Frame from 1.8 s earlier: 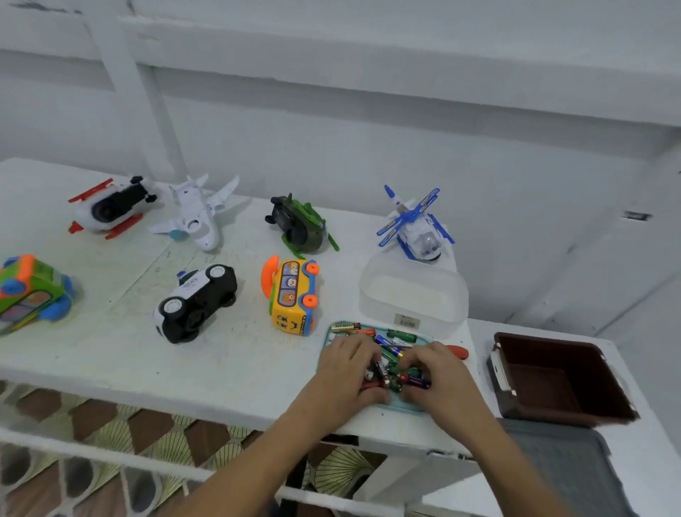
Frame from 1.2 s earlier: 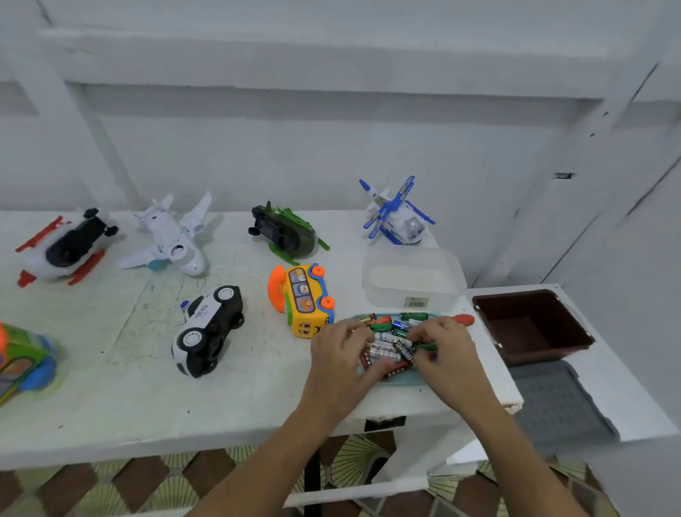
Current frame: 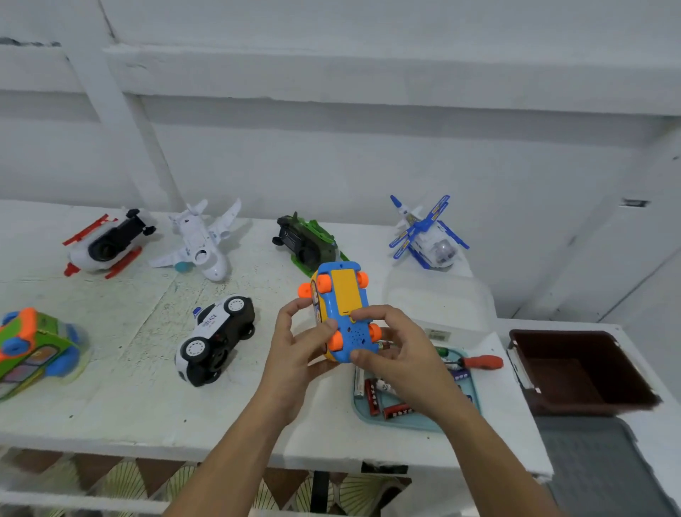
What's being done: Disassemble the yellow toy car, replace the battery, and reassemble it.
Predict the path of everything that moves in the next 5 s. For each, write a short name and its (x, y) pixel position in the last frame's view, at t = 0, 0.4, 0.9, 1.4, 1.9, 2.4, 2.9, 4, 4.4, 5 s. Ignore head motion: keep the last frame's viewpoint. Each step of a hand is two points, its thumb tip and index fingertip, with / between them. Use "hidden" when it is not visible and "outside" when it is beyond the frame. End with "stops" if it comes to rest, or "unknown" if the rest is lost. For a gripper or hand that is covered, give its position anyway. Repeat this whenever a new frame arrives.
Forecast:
yellow toy car with blue underside: (343, 311) (339, 332) (325, 339) stops
red-handled screwdriver: (480, 362) (480, 362) (483, 364) (423, 303) (364, 297) (342, 296) (332, 297) (333, 298) (333, 297) (332, 292)
yellow battery cover: (346, 291) (337, 313) (320, 321) (315, 324) stops
left hand: (337, 324)/(319, 300) (335, 349)/(313, 298) (325, 359)/(309, 307) (313, 359)/(304, 310) (314, 352)/(303, 310) stops
right hand: (350, 348)/(353, 315) (474, 341)/(466, 332) (484, 373)/(480, 361) (421, 305)/(433, 280) (357, 297)/(354, 273) (322, 301)/(325, 276) (317, 304)/(314, 272) (335, 299)/(324, 258) (331, 298)/(318, 267) (337, 299)/(316, 249)

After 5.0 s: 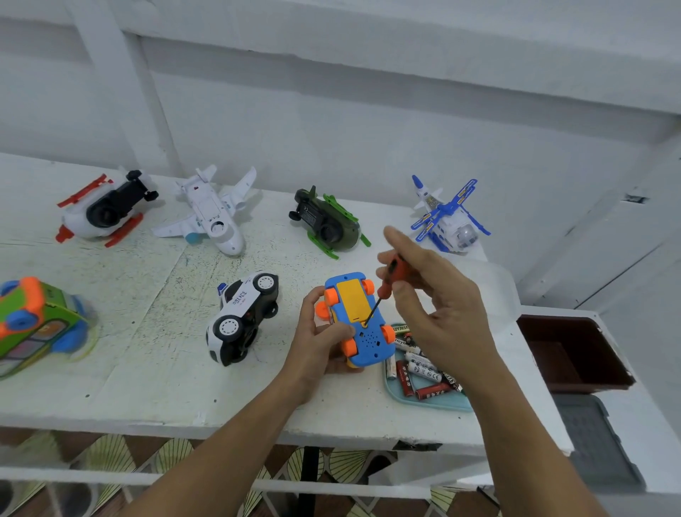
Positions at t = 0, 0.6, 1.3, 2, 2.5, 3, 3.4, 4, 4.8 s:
yellow toy car with blue underside: (356, 320) (355, 320) (347, 316) (340, 308) (347, 317) (342, 320) (335, 321) (344, 313) (438, 245)
red-handled screwdriver: (394, 275) (412, 283) (412, 344) (401, 333) (396, 271) (376, 288) (393, 278) (404, 231) (535, 190)
yellow battery cover: (353, 301) (351, 300) (341, 294) (332, 288) (341, 296) (349, 299) (369, 292) (368, 303) (365, 317)
green battery: hidden hidden hidden hidden hidden hidden (336, 301) (347, 292) (476, 216)
green battery: hidden hidden hidden hidden hidden hidden (328, 302) (337, 295) (434, 228)
left hand: (355, 331)/(343, 288) (353, 317)/(336, 289) (345, 308)/(329, 289) (336, 300)/(326, 287) (346, 315)/(324, 287) (348, 323)/(322, 285) (332, 320)/(315, 292) (339, 314)/(322, 279) (437, 239)/(426, 206)
right hand: (398, 282)/(387, 230) (391, 301)/(415, 258) (390, 331)/(392, 323) (376, 318)/(410, 314) (373, 292)/(380, 281) (361, 312)/(364, 312) (383, 303)/(386, 302) (384, 234)/(390, 245) (492, 191)/(493, 195)

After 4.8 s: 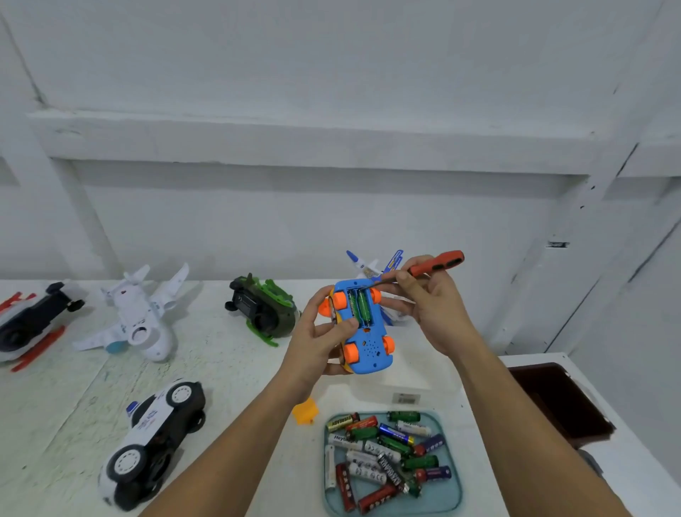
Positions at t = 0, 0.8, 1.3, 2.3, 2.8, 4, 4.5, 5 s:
yellow toy car with blue underside: (360, 326) (388, 329) (386, 326) (390, 330) (379, 323) (252, 442) (252, 439) (271, 433)
red-handled screwdriver: (434, 264) (469, 268) (471, 306) (478, 333) (480, 297) (308, 332) (313, 357) (313, 357)
green battery: (365, 307) (408, 324) (423, 358) stops
green battery: (355, 308) (367, 308) (374, 308) (390, 327) (408, 361) stops
left hand: (357, 321)/(343, 288) (393, 325)/(379, 285) (384, 321)/(373, 290) (390, 324)/(373, 296) (378, 318)/(359, 288) (231, 445)/(228, 396) (231, 447)/(229, 396) (248, 443)/(249, 391)
right hand: (398, 269)/(400, 273) (445, 290)/(450, 287) (433, 306)/(440, 307) (443, 324)/(445, 323) (450, 306)/(451, 308) (317, 354)/(313, 343) (320, 361)/(319, 364) (353, 415)/(349, 410)

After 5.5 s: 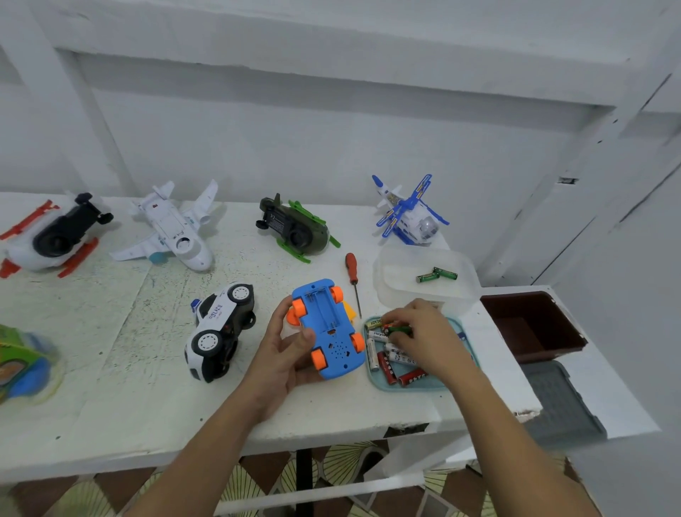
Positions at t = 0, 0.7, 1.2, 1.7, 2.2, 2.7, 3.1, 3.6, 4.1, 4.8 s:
green battery: (398, 329) (329, 310) (318, 314) stops
green battery: (425, 340) (425, 340) (425, 340) (425, 340) (425, 337) (426, 334) (426, 331) (345, 295) (332, 308) (329, 308)
right hand: (391, 329)/(381, 315) (332, 315)/(330, 305) (335, 327)/(322, 314) (336, 320)/(317, 312) (436, 328)/(418, 324) (428, 335)/(408, 332) (428, 329)/(411, 323) (346, 290)/(346, 277) (331, 303)/(326, 291) (334, 289)/(333, 290)

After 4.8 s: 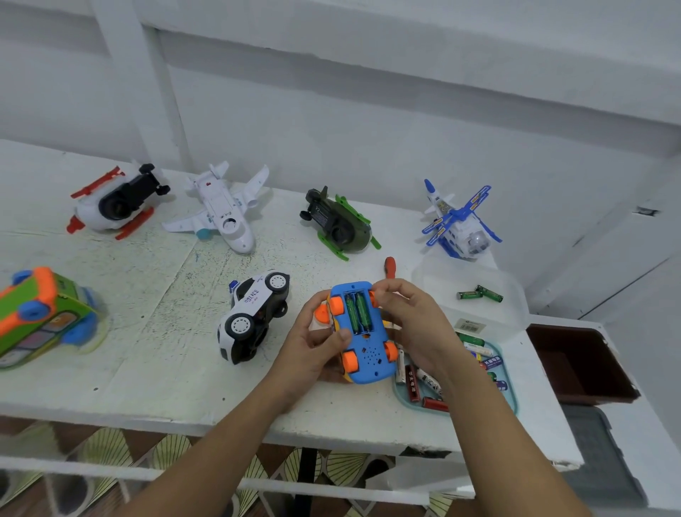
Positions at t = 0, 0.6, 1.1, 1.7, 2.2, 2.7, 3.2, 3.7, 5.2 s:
yellow toy car with blue underside: (361, 332) (345, 334) (344, 332) (346, 337) (346, 337) (348, 337) (348, 336) (348, 336) (344, 327)
red-handled screwdriver: (390, 269) (390, 269) (390, 269) (390, 269) (390, 269) (390, 269) (390, 269) (390, 269) (414, 247)
yellow battery cover: hidden (370, 310) (378, 295) (343, 315) (344, 315) (343, 315) (343, 314) (342, 314) (338, 304)
green battery: (352, 313) (334, 315) (333, 314) hidden hidden hidden hidden hidden hidden
green battery: (364, 311) (345, 312) (344, 311) hidden hidden hidden hidden hidden hidden
left hand: (349, 333)/(339, 295) (332, 334)/(321, 299) (330, 336)/(317, 299) (336, 341)/(319, 300) (344, 344)/(322, 297) (335, 341)/(321, 300) (338, 340)/(323, 303) (340, 336)/(323, 299) (335, 321)/(322, 296)
right hand: (372, 293)/(371, 294) (384, 314)/(382, 314) (382, 304)/(387, 291) (352, 319)/(354, 305) (353, 320)/(355, 307) (347, 317)/(357, 307) (345, 315)/(362, 313) (345, 318)/(365, 309) (388, 274)/(423, 226)

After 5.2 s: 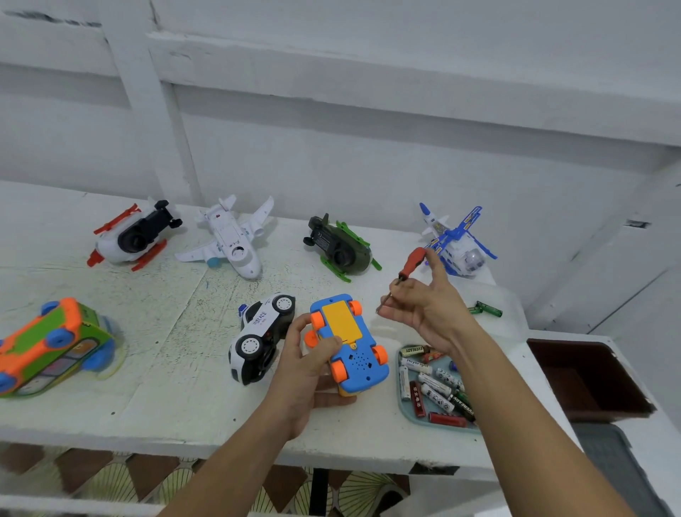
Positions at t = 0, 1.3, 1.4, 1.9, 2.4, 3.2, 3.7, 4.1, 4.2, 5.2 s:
yellow toy car with blue underside: (348, 344) (359, 346) (359, 346) (363, 344) (363, 342) (374, 343) (377, 341) (368, 335) (365, 333) (363, 326)
red-handled screwdriver: (411, 265) (418, 275) (411, 277) (401, 279) (400, 277) (419, 281) (425, 278) (419, 269) (416, 268) (415, 262)
yellow battery cover: (342, 322) (351, 321) (351, 322) (356, 320) (356, 318) (367, 317) (371, 316) (361, 311) (359, 310) (357, 304)
left hand: (340, 339)/(327, 315) (351, 337)/(337, 317) (352, 339)/(337, 318) (356, 337)/(340, 316) (356, 335)/(340, 313) (368, 336)/(349, 312) (371, 333)/(353, 310) (362, 328)/(344, 306) (360, 326)/(342, 305) (358, 319)/(341, 297)
right hand: (387, 292)/(419, 247) (388, 313)/(430, 244) (385, 311)/(426, 249) (386, 271)/(426, 260) (420, 259)/(415, 245) (412, 261)/(419, 247) (424, 263)/(437, 248) (418, 270)/(442, 249) (416, 271)/(440, 246) (403, 265)/(428, 242)

